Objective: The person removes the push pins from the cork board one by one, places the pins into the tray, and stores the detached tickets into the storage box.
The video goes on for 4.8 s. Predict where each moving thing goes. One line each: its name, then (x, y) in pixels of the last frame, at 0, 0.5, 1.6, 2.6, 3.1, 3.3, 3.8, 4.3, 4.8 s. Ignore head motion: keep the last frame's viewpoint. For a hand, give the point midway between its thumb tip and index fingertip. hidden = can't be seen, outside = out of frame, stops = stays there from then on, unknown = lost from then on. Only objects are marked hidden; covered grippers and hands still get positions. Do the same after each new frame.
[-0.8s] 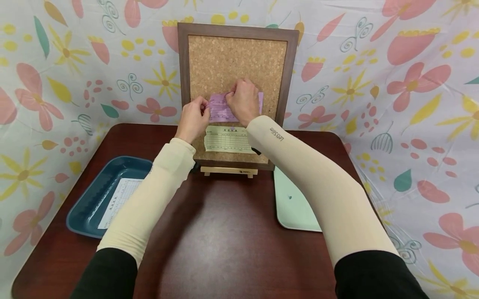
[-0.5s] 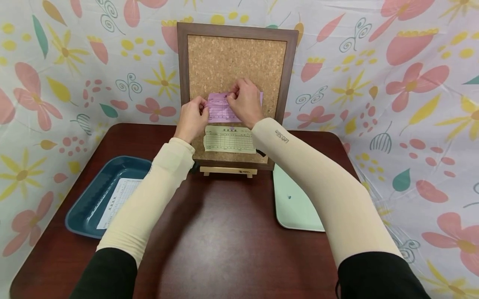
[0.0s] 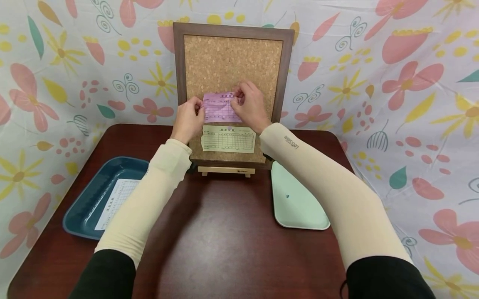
pink paper ticket: (230, 107) (217, 111) (153, 140) (114, 190) (123, 193) stops
small push pin: (236, 96) (253, 109) (288, 149) (288, 179) (288, 178) (290, 183) (290, 183) (290, 183) hidden
left hand: (211, 107) (196, 111) (126, 145) (92, 196) (99, 195) (110, 187) (142, 168) (177, 150) (203, 141)
right hand: (243, 97) (260, 109) (294, 148) (296, 180) (296, 176) (296, 166) (292, 154) (278, 144) (255, 136)

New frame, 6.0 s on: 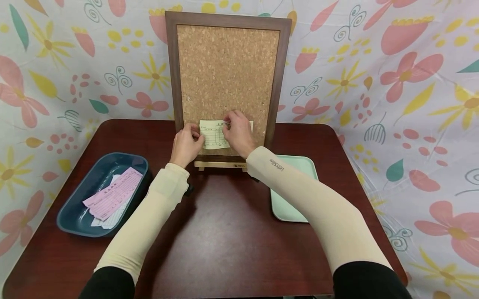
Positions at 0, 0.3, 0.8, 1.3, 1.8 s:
pale yellow paper ticket: (225, 135) (226, 135) (225, 134) (218, 134) (203, 135)
small push pin: (225, 123) (224, 123) (224, 123) (228, 127) (248, 138)
left hand: (209, 132) (211, 135) (209, 132) (202, 132) (186, 133)
right hand: (232, 124) (232, 123) (233, 124) (236, 129) (256, 139)

